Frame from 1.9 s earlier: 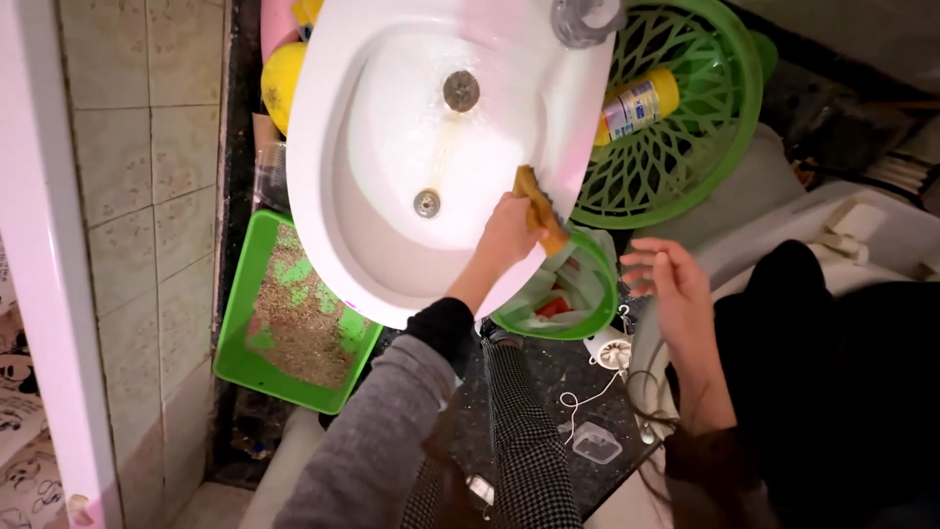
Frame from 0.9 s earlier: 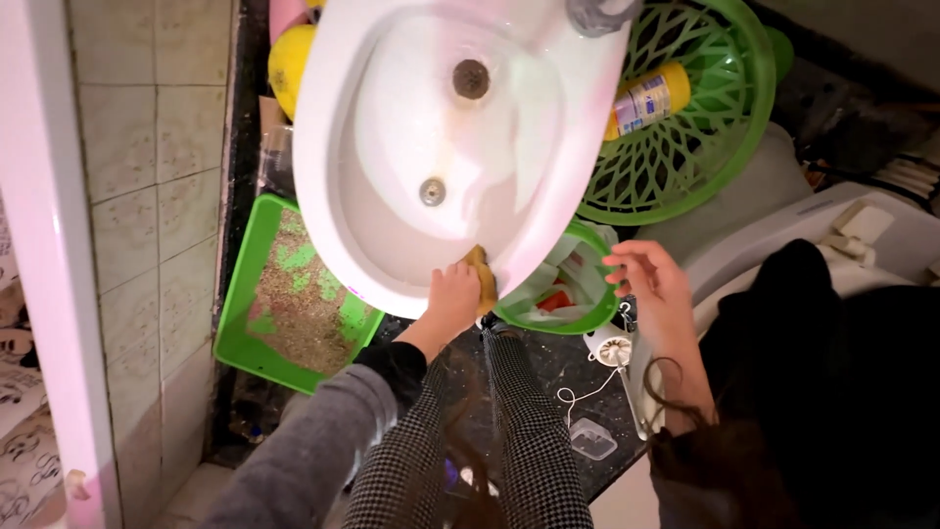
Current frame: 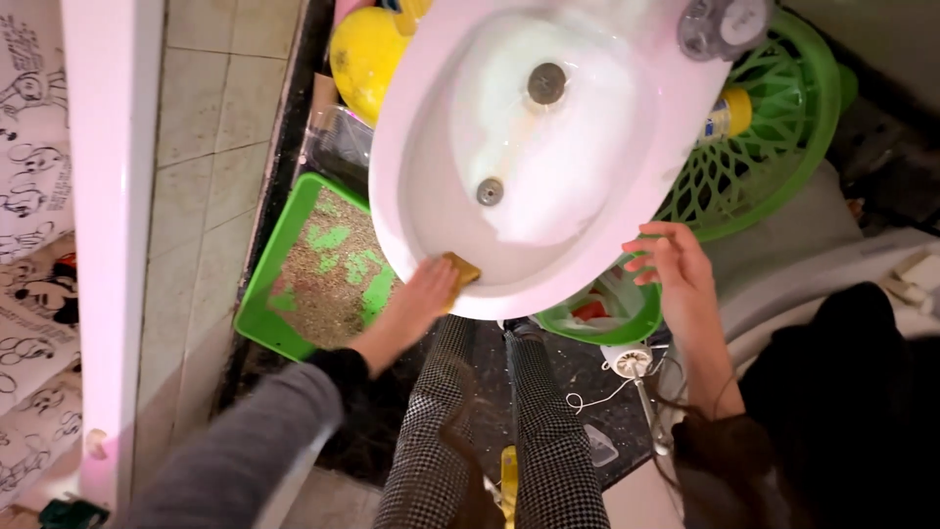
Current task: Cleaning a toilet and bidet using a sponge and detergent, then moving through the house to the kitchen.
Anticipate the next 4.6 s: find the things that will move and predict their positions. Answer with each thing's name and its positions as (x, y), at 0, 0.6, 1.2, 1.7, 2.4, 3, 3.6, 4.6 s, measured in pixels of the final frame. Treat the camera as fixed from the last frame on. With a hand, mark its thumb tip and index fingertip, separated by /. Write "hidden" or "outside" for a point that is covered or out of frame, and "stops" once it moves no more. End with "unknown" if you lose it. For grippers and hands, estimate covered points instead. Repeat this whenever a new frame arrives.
yellow and blue sponge: (457, 273) (420, 231) (487, 90) outside outside outside outside (504, 225)
left hand: (429, 292)/(454, 271) (404, 243)/(425, 220) (495, 137)/(486, 110) (495, 45)/outside (492, 29)/outside outside (654, 21)/outside (503, 251)/(501, 223)
right hand: (661, 240)/(644, 231) (628, 216)/(610, 214) (634, 215)/(612, 215) (642, 204)/(623, 199) (633, 172)/(611, 174) (646, 178)/(623, 180) (673, 192)/(647, 191) (713, 66)/outside

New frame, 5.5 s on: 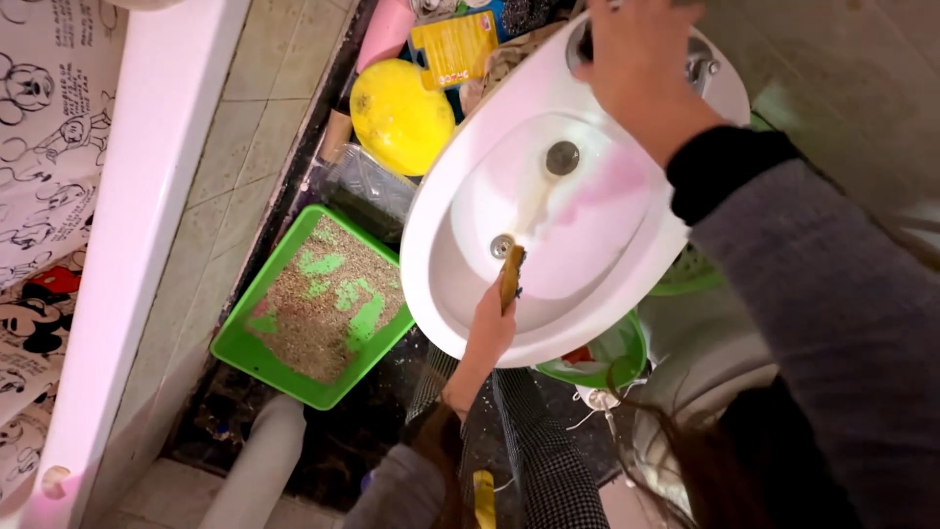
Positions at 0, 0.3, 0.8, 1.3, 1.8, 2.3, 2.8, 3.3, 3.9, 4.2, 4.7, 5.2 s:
yellow and blue sponge: (511, 278) (517, 289) (515, 281) (508, 293) (516, 309) (516, 303) (539, 321) (542, 412) outside outside outside outside
left hand: (514, 303)/(503, 273) (519, 311)/(509, 281) (517, 313)/(507, 280) (510, 327)/(507, 290) (517, 343)/(516, 302) (514, 333)/(509, 295) (520, 348)/(520, 309) (519, 415)/(525, 368) outside outside outside outside
right hand: (573, 58)/(611, 12) (570, 79)/(617, 12) (578, 40)/(631, 33) (594, 25)/(619, 28) (696, 175)/(721, 108) (705, 191)/(754, 127) (706, 188)/(783, 108) (608, 499)/(612, 465) (601, 514)/(607, 506) outside/(526, 517) outside outside

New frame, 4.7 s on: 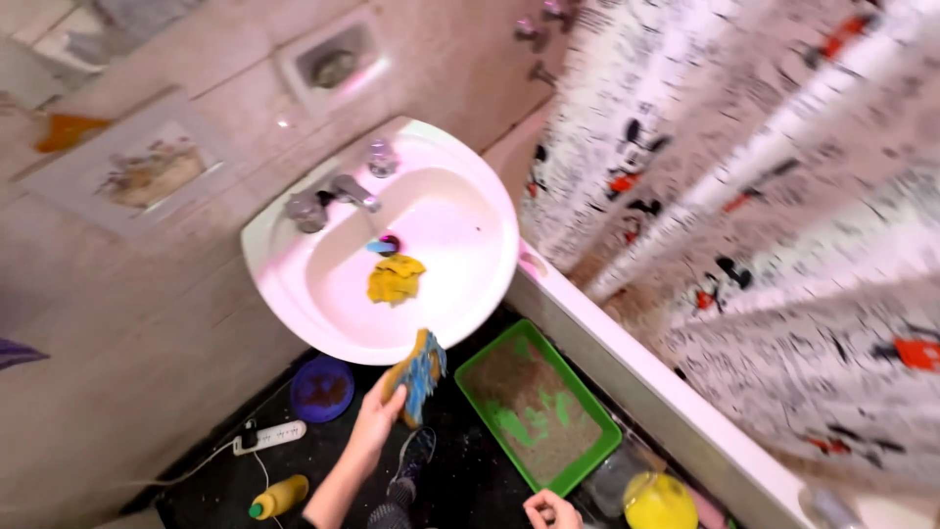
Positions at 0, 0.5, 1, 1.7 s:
yellow and blue sponge: (417, 378) (363, 258) (422, 244) hidden
left hand: (407, 387)/(410, 367) (357, 269)/(341, 257) (489, 494)/(528, 464) outside
right hand: (529, 509)/(531, 503) (460, 403)/(463, 394) outside outside

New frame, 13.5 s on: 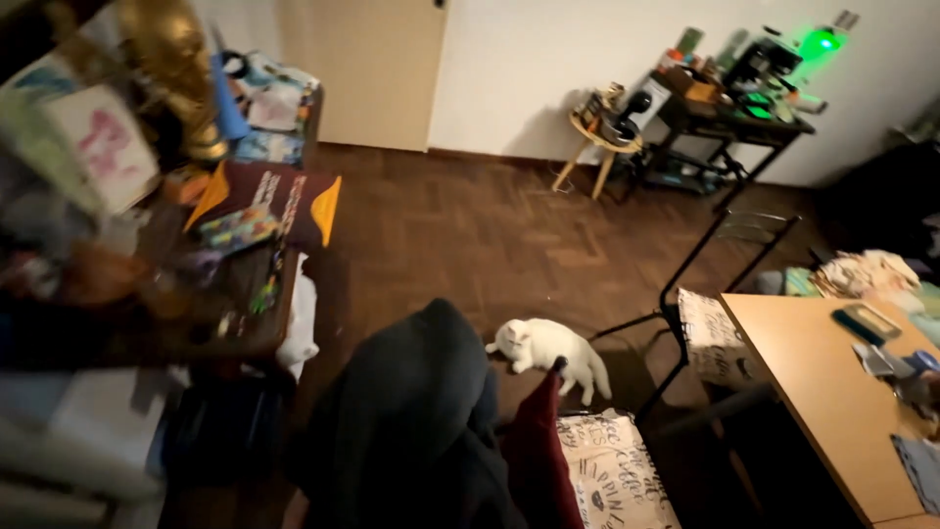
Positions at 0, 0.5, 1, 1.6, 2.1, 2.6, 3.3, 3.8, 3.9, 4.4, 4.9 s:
black garment: hidden hidden (676, 352) (631, 467) (648, 459) (648, 459) hidden hidden hidden hidden hidden

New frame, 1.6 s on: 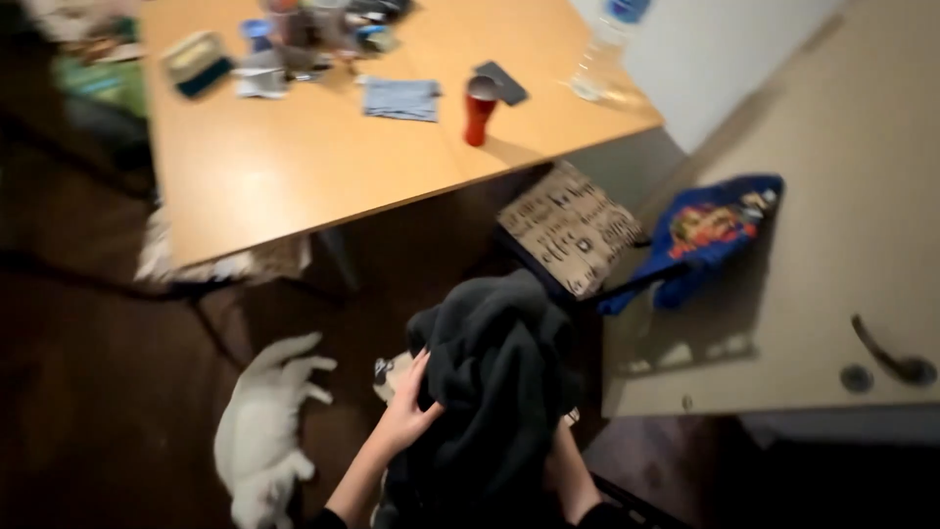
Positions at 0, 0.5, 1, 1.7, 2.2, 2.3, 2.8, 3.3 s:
black garment: (485, 394) (469, 372) (469, 372) hidden hidden hidden hidden hidden
left hand: (446, 402)/(431, 349) (438, 468)/(460, 416) (448, 434)/(465, 403) outside unknown
right hand: (548, 397)/(531, 394) (489, 471)/(492, 465) (536, 516)/(528, 502) outside outside outside outside outside

